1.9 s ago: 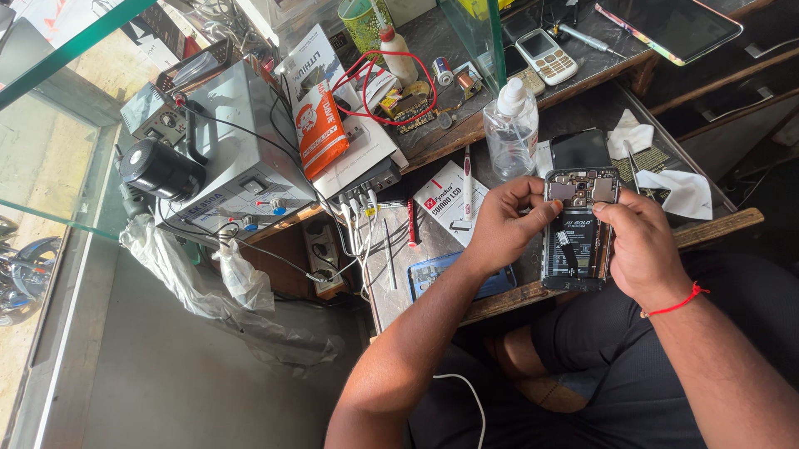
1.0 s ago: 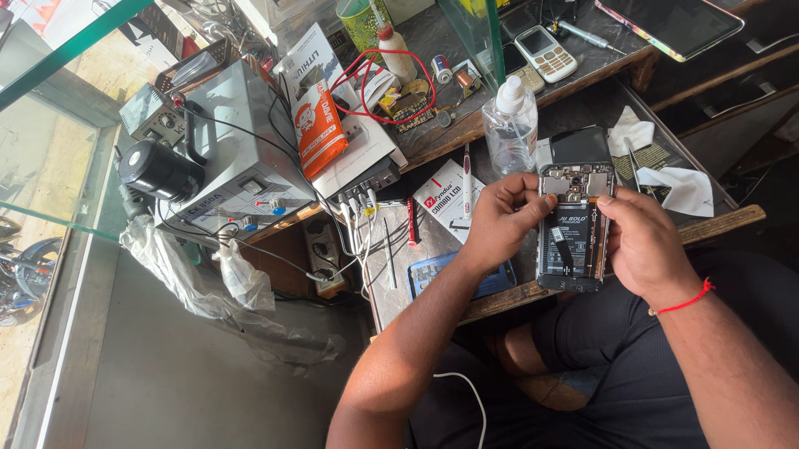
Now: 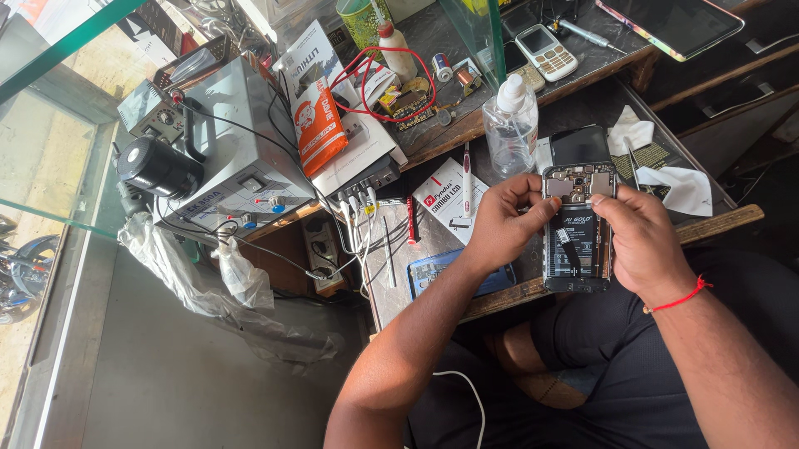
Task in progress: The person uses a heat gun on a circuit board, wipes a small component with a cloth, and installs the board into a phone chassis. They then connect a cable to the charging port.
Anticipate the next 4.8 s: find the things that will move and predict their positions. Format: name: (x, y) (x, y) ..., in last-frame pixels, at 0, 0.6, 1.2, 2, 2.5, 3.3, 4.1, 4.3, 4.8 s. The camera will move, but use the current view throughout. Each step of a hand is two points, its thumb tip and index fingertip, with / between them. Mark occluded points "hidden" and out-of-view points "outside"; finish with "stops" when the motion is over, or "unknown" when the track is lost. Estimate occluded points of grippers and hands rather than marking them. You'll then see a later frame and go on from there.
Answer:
opened black smartphone: (578, 227) (575, 228) (564, 227) (572, 229) (572, 230) (571, 240) (545, 229) (562, 216) (574, 220)
white charging cable: (479, 399) (479, 399) (479, 399) (479, 399) (479, 399) (479, 399) (468, 414) (474, 407) outside
left hand: (556, 203)/(557, 198) (558, 205)/(559, 193) (560, 207)/(551, 191) (563, 206)/(558, 199) (558, 203)/(560, 195) (399, 399)/(388, 402) (373, 440)/(389, 442) (380, 421)/(392, 422) (445, 381)/(453, 371)
right hand: (599, 201)/(584, 201) (581, 208)/(571, 198) (578, 216)/(562, 204) (582, 204)/(570, 198) (595, 203)/(579, 199) (575, 214)/(561, 210) (573, 200)/(557, 195) (588, 195)/(573, 189) (582, 212)/(579, 190)

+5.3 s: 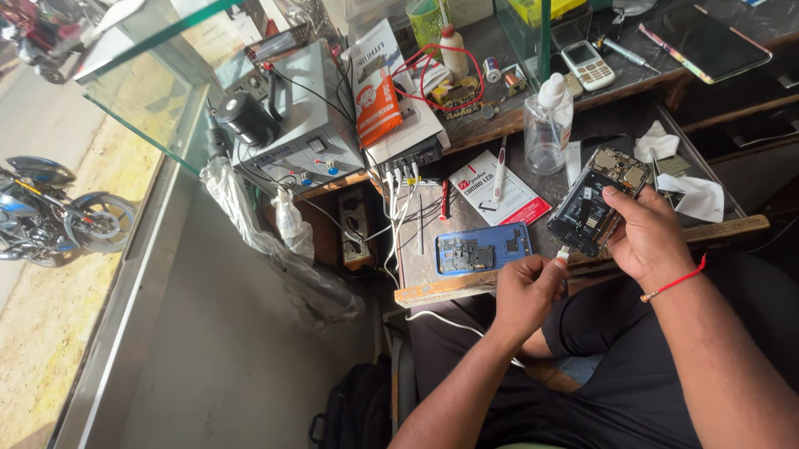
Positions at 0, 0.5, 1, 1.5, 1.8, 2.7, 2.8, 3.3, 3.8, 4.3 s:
white charging cable: (481, 334) (477, 333) (512, 360) (511, 351) stops
left hand: (562, 258)/(565, 280) (562, 261)/(560, 283) (536, 245)/(526, 249) (492, 226)/(489, 238) (494, 227)/(491, 238) (466, 191)/(417, 160) (464, 189)/(420, 160) (448, 192)/(445, 213) stops

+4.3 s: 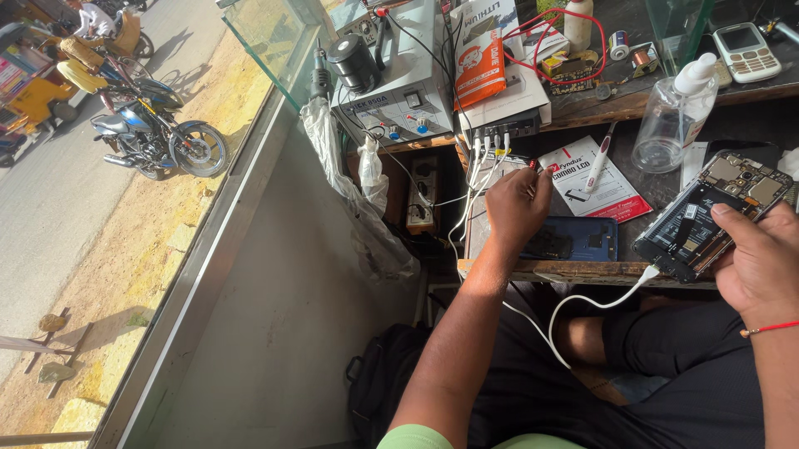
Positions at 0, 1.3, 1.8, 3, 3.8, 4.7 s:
opened black smartphone: (710, 215) (720, 209) (719, 210) (666, 254) (646, 264) (648, 265)
white charging cable: (554, 349) (531, 322) (529, 321) (558, 371) (555, 370) (553, 376)
left hand: (549, 169)/(536, 193) (654, 259)/(640, 250) (656, 261)/(641, 255) (640, 246)/(635, 237) (624, 233)/(623, 248) (627, 233)/(620, 250)
right hand: (715, 211)/(723, 199) (728, 211)/(750, 188) (734, 213)/(740, 201) (670, 234)/(662, 218) (659, 239)/(642, 231) (662, 238)/(649, 232)

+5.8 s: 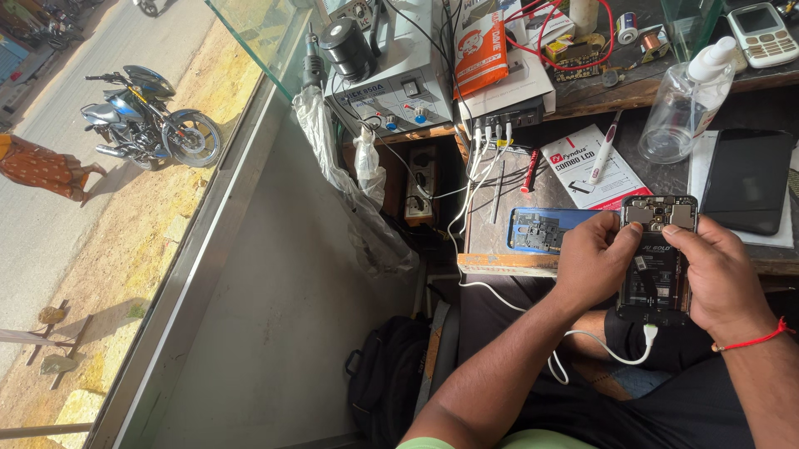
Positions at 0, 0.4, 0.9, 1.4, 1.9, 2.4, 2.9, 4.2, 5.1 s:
left hand: (637, 227)/(630, 245) (637, 226)/(629, 245) (635, 224)/(626, 245) (630, 221)/(628, 237) (657, 236)/(664, 225) (656, 241)/(663, 229) (650, 241)/(653, 234) (656, 240)/(664, 229) (656, 237)/(653, 232)
right hand: (671, 228)/(656, 223) (671, 228)/(655, 224) (679, 229)/(660, 223) (667, 233)/(647, 217) (665, 234)/(652, 217) (665, 236)/(655, 221) (659, 237)/(649, 228) (662, 242)/(646, 224) (657, 244)/(641, 232)

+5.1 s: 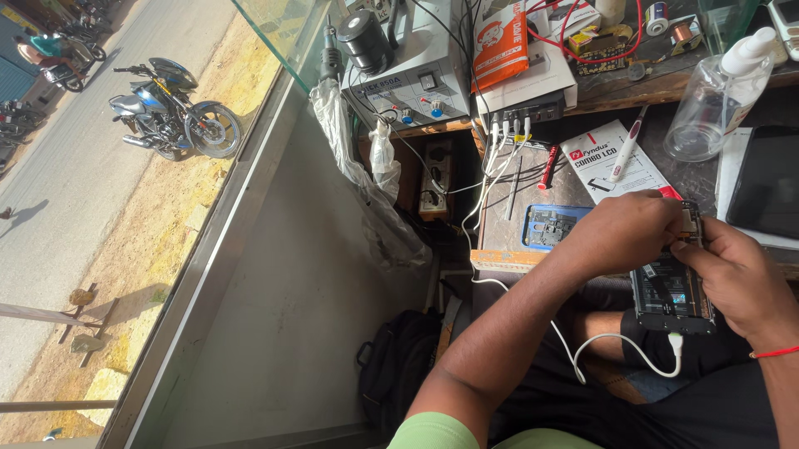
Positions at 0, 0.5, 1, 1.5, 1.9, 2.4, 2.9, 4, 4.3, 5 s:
opened black smartphone: (670, 266) (685, 249) (676, 252) (668, 255) stops
white charging cable: (577, 368) (577, 359) (567, 358) stops
left hand: (675, 236)/(672, 231) (669, 228)/(654, 206) (654, 226)/(660, 225) (666, 234)/(656, 229) (668, 235)/(654, 230) (668, 236)/(655, 231) (669, 235)/(656, 229) (667, 235)/(652, 231) stops
right hand: (677, 245)/(660, 231) (707, 233)/(690, 215) (701, 231)/(683, 219) (694, 234)/(678, 226) (684, 240)/(673, 226) stops

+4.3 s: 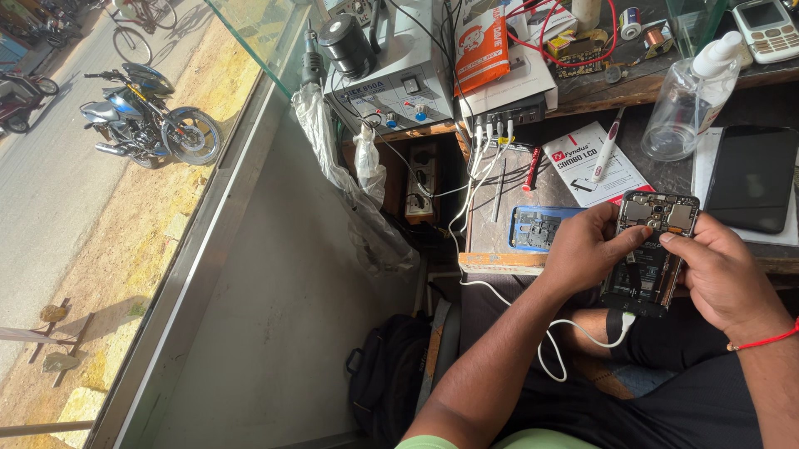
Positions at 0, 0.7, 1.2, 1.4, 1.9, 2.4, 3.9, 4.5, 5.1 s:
opened black smartphone: (648, 253) (651, 253) (647, 255) (648, 255) (645, 254) (645, 254) (556, 219) (641, 245) (648, 250)
left hand: (648, 233)/(633, 231) (649, 232)/(631, 232) (633, 220)/(628, 236) (632, 221)/(628, 236) (630, 220)/(623, 235) (630, 220)/(625, 232) (559, 197)/(595, 195) (624, 215)/(625, 199) (631, 225)/(630, 178)
right hand: (670, 235)/(654, 225) (669, 237)/(654, 225) (664, 240)/(648, 223) (665, 239)/(649, 222) (664, 237)/(650, 222) (664, 237)/(651, 222) (673, 243)/(642, 207) (690, 222)/(652, 221) (667, 238)/(652, 221)

